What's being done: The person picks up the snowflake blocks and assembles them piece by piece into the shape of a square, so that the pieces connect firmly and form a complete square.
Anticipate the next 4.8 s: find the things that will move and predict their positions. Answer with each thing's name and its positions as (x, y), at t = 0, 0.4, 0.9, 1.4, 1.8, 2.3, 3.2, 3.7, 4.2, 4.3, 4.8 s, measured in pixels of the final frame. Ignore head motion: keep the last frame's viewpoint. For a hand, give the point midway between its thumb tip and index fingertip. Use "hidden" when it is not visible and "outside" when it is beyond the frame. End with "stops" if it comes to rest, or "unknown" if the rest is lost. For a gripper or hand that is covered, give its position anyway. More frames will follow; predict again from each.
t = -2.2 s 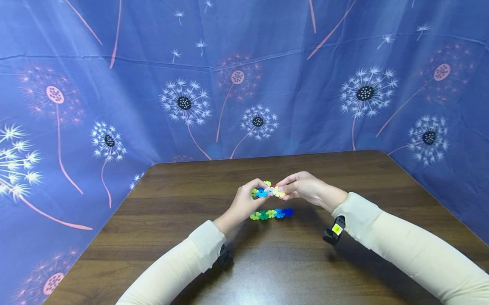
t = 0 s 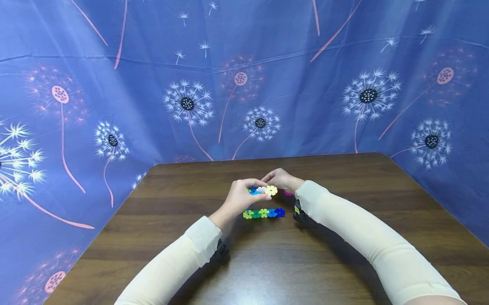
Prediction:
white snowflake block: hidden hidden hidden hidden (275, 184) (283, 187) stops
right hand: (267, 185) (268, 188) (267, 189) (271, 190) (279, 188) (287, 189) stops

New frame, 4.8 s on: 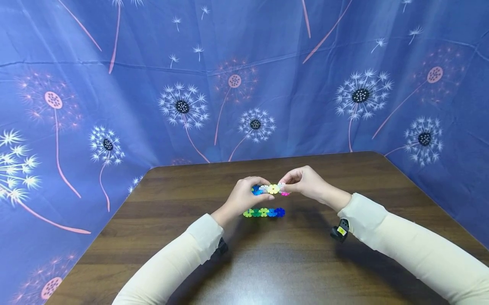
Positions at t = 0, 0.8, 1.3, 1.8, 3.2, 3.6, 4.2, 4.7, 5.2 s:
white snowflake block: (280, 187) (276, 180) (265, 182) (257, 188) (251, 185) stops
left hand: (277, 193) (281, 184) (269, 185) (264, 189) (256, 187) stops
right hand: (285, 189) (281, 182) (286, 175) (279, 176) (271, 182) (268, 179) (267, 183) stops

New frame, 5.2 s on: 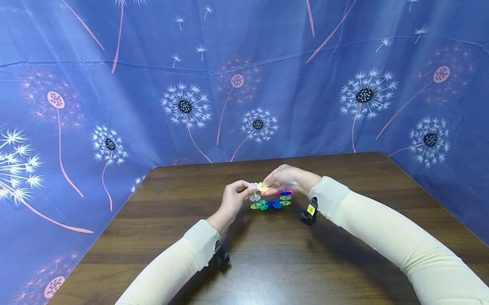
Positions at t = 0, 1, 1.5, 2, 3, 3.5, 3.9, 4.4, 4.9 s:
pink snowflake block: (289, 193) (288, 191) (287, 190) (286, 187) (273, 183) (274, 184) (272, 183) stops
left hand: (259, 189) (261, 189) (262, 188) (263, 189) (261, 188) (260, 188) (261, 190) (266, 187) (272, 188)
right hand: (268, 185) (291, 186) (295, 192) (292, 190) (276, 186) (277, 186) (275, 187) (274, 186) (279, 179)

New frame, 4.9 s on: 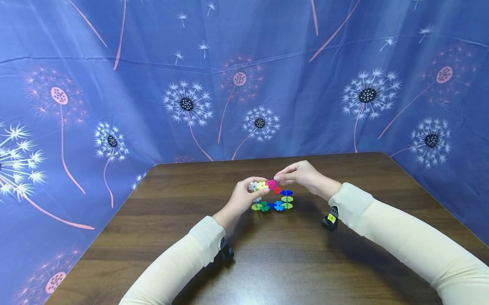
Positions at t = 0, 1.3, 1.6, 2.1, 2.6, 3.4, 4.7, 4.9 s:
red snowflake block: (277, 191) (280, 191) (281, 189) (282, 183) stops
right hand: (280, 178) (284, 190) (285, 189) (287, 180) (289, 179) (287, 182) (299, 188) (299, 184)

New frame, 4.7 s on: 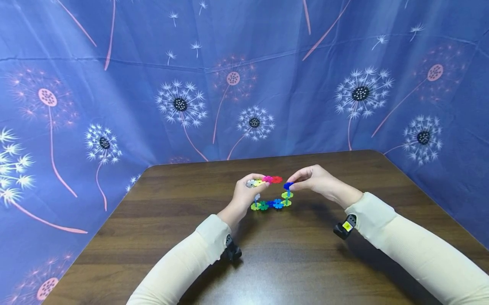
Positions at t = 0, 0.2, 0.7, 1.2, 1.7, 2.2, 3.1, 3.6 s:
left hand: (273, 182) (273, 183) (274, 185) (275, 186) (267, 188) (257, 195) (257, 193) (258, 188)

